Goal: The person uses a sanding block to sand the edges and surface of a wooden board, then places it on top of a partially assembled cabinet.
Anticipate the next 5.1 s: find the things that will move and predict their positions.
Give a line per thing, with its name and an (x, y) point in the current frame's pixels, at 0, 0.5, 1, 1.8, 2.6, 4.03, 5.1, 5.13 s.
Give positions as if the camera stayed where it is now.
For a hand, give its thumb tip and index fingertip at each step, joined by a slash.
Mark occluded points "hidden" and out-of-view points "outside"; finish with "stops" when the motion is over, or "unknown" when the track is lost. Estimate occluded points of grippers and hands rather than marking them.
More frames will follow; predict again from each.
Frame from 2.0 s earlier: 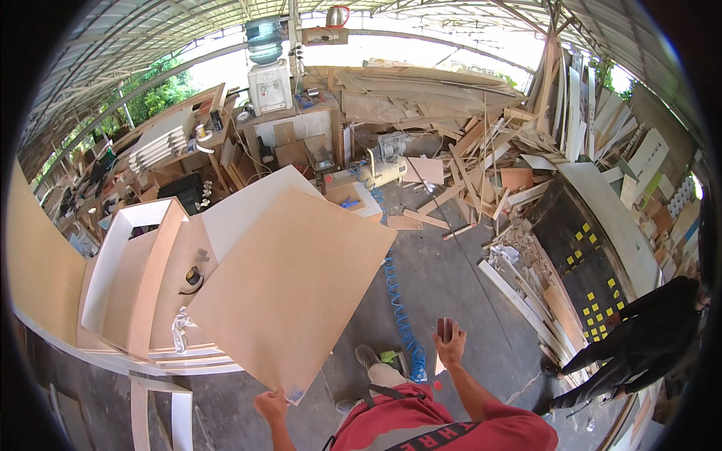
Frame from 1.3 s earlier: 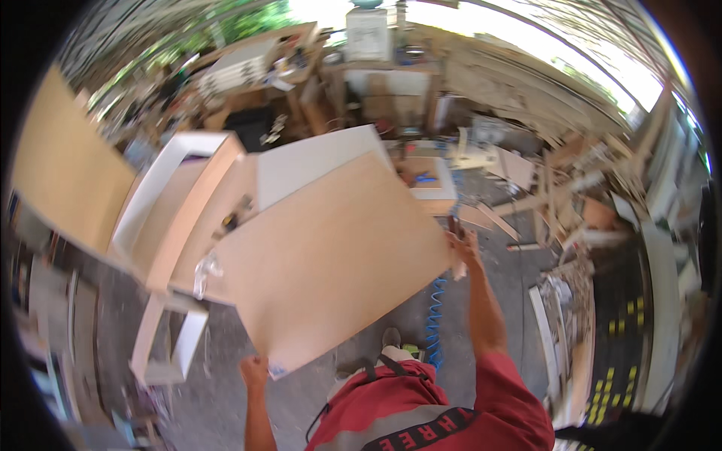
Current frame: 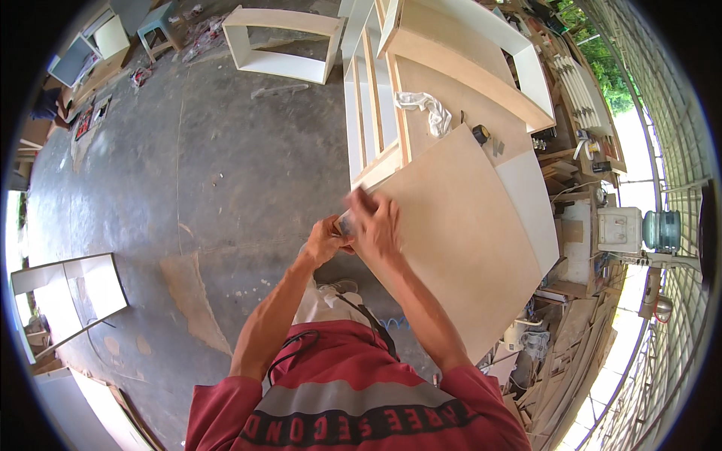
light plywood board: (453, 237) (459, 242) (462, 242) (458, 248) (458, 252) (456, 234) (463, 285) (460, 284)
sanding block: (368, 210) (379, 192) (377, 210) (422, 174) (368, 175) (392, 324) (490, 322) (489, 320)
left hand: (354, 237)/(353, 226) (353, 235)/(350, 228) (349, 230)/(345, 223) (351, 206)/(352, 194) (303, 120)/(317, 141) (356, 220)/(352, 219) (333, 290)/(334, 288) (331, 288)/(333, 285)
right hand: (357, 217)/(356, 195) (363, 202)/(365, 179) (361, 209)/(366, 189) (405, 171)/(414, 155) (350, 171)/(368, 156) (405, 324)/(402, 312) (482, 319)/(494, 313) (484, 319)/(496, 313)

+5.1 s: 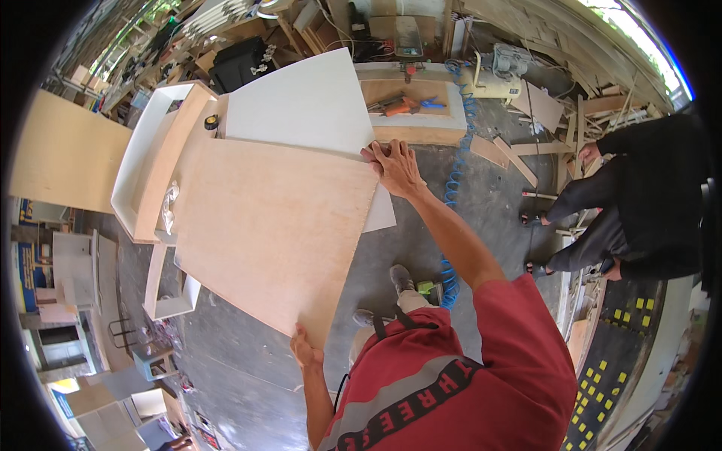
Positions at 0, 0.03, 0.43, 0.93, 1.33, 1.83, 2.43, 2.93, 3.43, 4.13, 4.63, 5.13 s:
light plywood board: (276, 228) (275, 230) (277, 240) (275, 247) (271, 245) (273, 243) (274, 247) (274, 238) (271, 245) (276, 241) (278, 232) (281, 235)
sanding block: (384, 158) (381, 159) (367, 245) (330, 301) (310, 330) (328, 301) (363, 258) (395, 227) (378, 243) (330, 289) (344, 263) (358, 259)
left hand: (296, 325)/(304, 319) (294, 326)/(303, 319) (289, 334)/(294, 326) (284, 331)/(290, 324) (285, 324)/(291, 317) (281, 322)/(286, 316) (269, 325)/(273, 318) (266, 320)/(271, 314) (263, 322)/(267, 317) (271, 315)/(273, 310) (272, 308)/(276, 302) (278, 309)/(281, 303)
right hand: (375, 170)/(371, 153) (375, 167)/(372, 150) (357, 253)/(352, 239) (322, 307)/(317, 293) (299, 328)/(305, 322) (320, 303)/(324, 291) (353, 263)/(353, 249) (375, 233)/(380, 216) (368, 248)/(377, 227) (323, 295)/(323, 277) (332, 267)/(344, 253) (348, 258)/(357, 247)

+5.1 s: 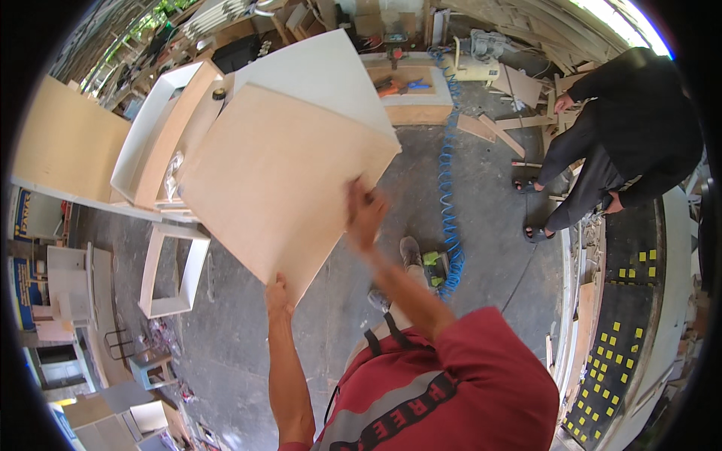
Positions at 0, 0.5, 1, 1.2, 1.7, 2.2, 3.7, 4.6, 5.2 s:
light plywood board: (284, 180) (279, 184) (281, 186) (282, 185) (279, 184) (280, 183) (270, 166) (273, 153) (273, 153)
sanding block: (361, 195) (365, 192) (352, 197) (330, 229) (303, 257) (304, 256) (505, 188) (518, 244) (473, 244)
left hand: (280, 270)/(283, 267) (281, 271)/(283, 269) (278, 275)/(280, 271) (281, 277)/(283, 274) (278, 280)/(279, 276) (275, 278)/(276, 274) (269, 253)/(266, 256) (289, 227)/(268, 218) (338, 431)/(344, 434)
right hand: (351, 196)/(360, 181) (355, 191)/(374, 176) (335, 206)/(343, 193) (322, 231)/(323, 220) (303, 262)/(297, 248) (304, 263)/(293, 252) (499, 184)/(503, 173) (510, 240)/(517, 234) (462, 242)/(474, 228)

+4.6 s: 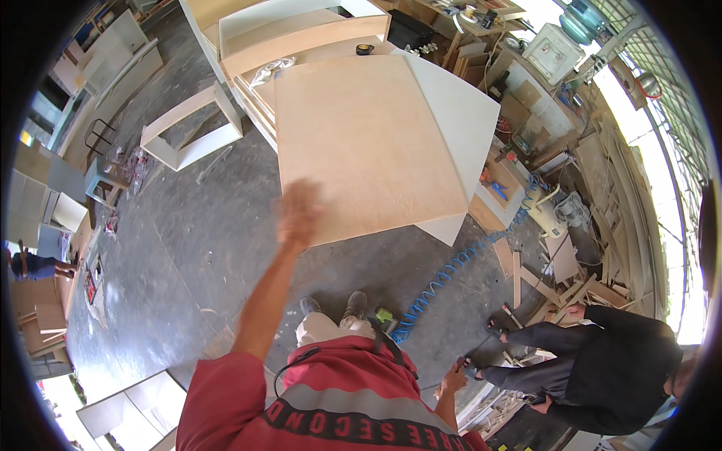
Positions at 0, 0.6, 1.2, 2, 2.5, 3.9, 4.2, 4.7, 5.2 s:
sanding block: (456, 370) (429, 342) (362, 315) (198, 141) (229, 115) (245, 140) (251, 165) (311, 120) (335, 129)
left hand: (320, 208)/(313, 185) (203, 375)/(205, 380) (180, 315)/(184, 316) (172, 134)/(175, 121) (205, 102)/(220, 90) (277, 57)/(283, 54) (298, 59)/(296, 58) (282, 47)/(277, 52) (243, 43)/(238, 53)
right hand: (453, 363)/(462, 363) (422, 334)/(439, 333) (349, 315)/(365, 309) (176, 147)/(175, 121) (202, 119)/(207, 97) (234, 127)/(246, 120) (238, 147)/(251, 146) (297, 112)/(316, 104) (326, 116)/(343, 111)

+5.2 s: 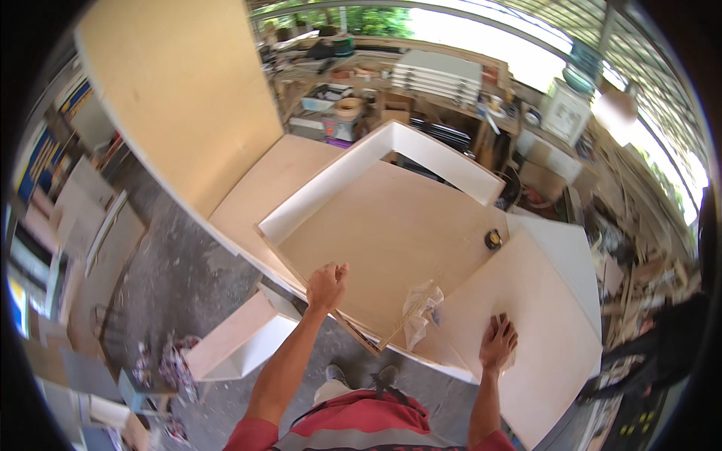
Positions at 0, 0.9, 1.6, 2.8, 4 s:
right hand: (492, 329)/(508, 318) (492, 328)/(508, 317) (491, 327)/(508, 317) (561, 315)/(568, 301) (401, 294)/(407, 288)

